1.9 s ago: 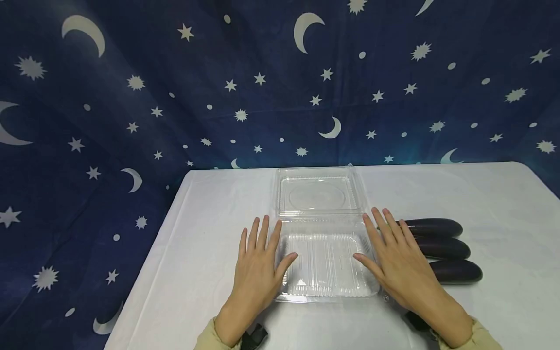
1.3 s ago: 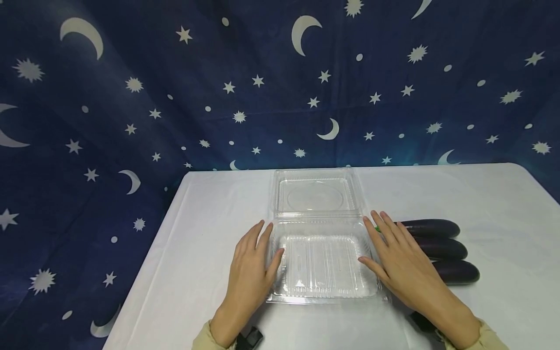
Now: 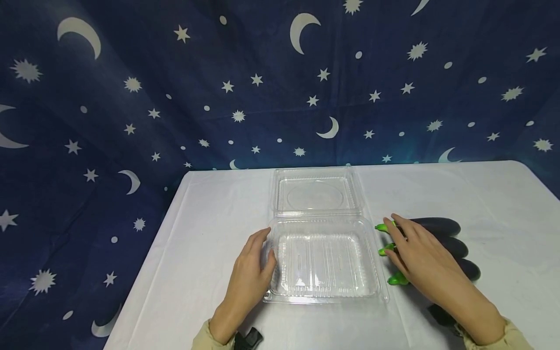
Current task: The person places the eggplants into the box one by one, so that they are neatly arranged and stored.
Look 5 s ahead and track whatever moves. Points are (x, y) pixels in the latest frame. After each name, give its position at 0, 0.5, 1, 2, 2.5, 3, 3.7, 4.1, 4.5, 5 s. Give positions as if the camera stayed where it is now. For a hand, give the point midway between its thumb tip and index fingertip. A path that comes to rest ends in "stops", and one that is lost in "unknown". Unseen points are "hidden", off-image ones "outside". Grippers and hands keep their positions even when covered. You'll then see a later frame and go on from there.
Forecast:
dark purple eggplant with green stem: (427, 247) (427, 247) (427, 247) (425, 246) (425, 245) (426, 242) (429, 236) (421, 232) (410, 228) (397, 226)
right hand: (389, 238) (395, 243) (397, 251) (401, 249) (400, 248) (401, 246) (403, 237) (398, 234) (386, 230) (372, 227)

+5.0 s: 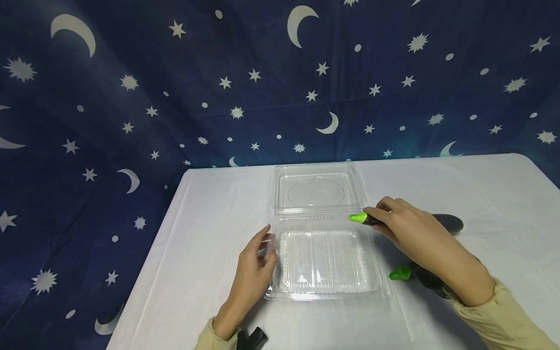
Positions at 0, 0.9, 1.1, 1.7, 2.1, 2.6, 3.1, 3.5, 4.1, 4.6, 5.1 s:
dark purple eggplant with green stem: (398, 222) (379, 224) (375, 225) (361, 229) (351, 231) (341, 232) (334, 233) (331, 234) (328, 237) stops
right hand: (372, 223) (353, 223) (349, 224) (335, 230) (328, 232) (319, 233) (314, 236) (311, 238) (309, 242) stops

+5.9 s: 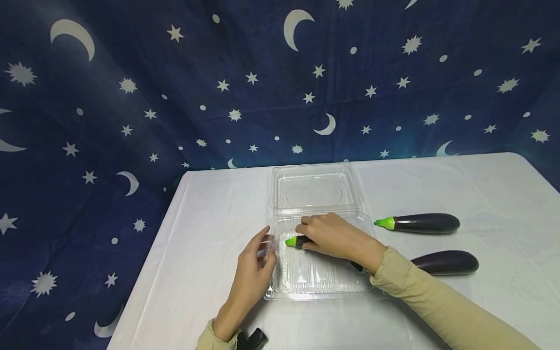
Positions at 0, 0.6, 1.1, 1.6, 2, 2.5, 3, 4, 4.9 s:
right hand: (305, 244) (311, 237) (317, 233) (332, 228) (344, 223) (357, 223) (370, 222) (385, 221) (393, 225)

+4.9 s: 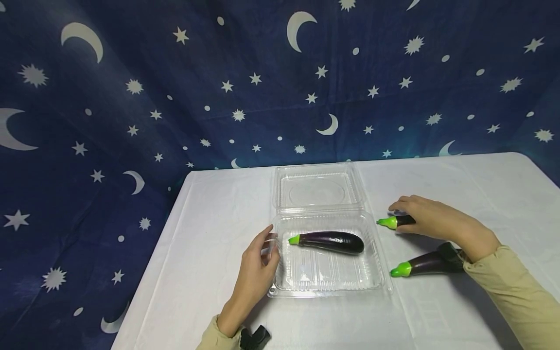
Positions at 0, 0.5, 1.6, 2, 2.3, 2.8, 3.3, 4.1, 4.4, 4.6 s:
dark purple eggplant with green stem: (420, 223) (421, 222) (419, 218) (419, 216) (418, 214) (415, 214) (406, 218) (389, 225) (382, 229) (378, 231)
right hand: (396, 224) (400, 226) (396, 224) (396, 221) (396, 220) (393, 220) (384, 223) (366, 230) (361, 234) (358, 236)

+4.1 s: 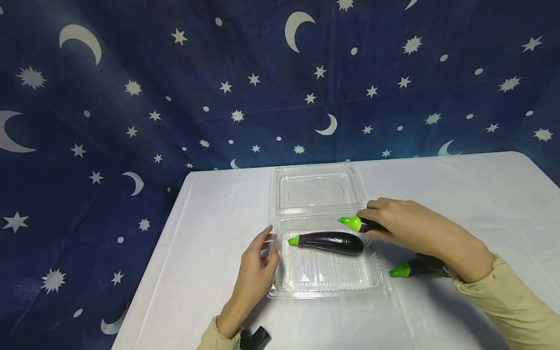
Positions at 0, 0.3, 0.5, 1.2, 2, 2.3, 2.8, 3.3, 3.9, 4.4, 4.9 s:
dark purple eggplant with green stem: (388, 226) (381, 229) (376, 231) (357, 236) (336, 243) (333, 245) (329, 248) (328, 249) (326, 248) (325, 249) (324, 253)
right hand: (365, 231) (360, 234) (357, 236) (339, 243) (320, 250) (317, 251) (313, 257) (311, 256) (311, 256) (308, 257) (307, 261)

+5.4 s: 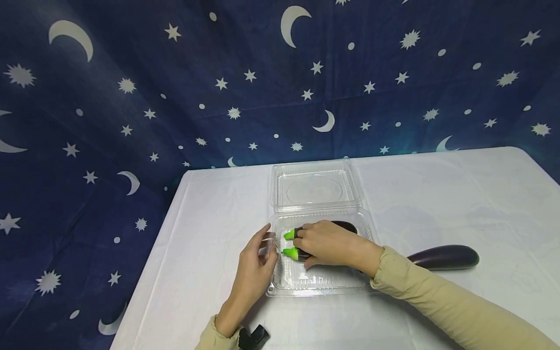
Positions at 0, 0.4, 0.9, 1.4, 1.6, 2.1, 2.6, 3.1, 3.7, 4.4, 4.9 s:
right hand: (305, 261) (302, 260) (306, 257) (316, 252) (321, 249) (331, 246) (346, 245) (360, 246) (376, 247) (393, 253) (401, 261)

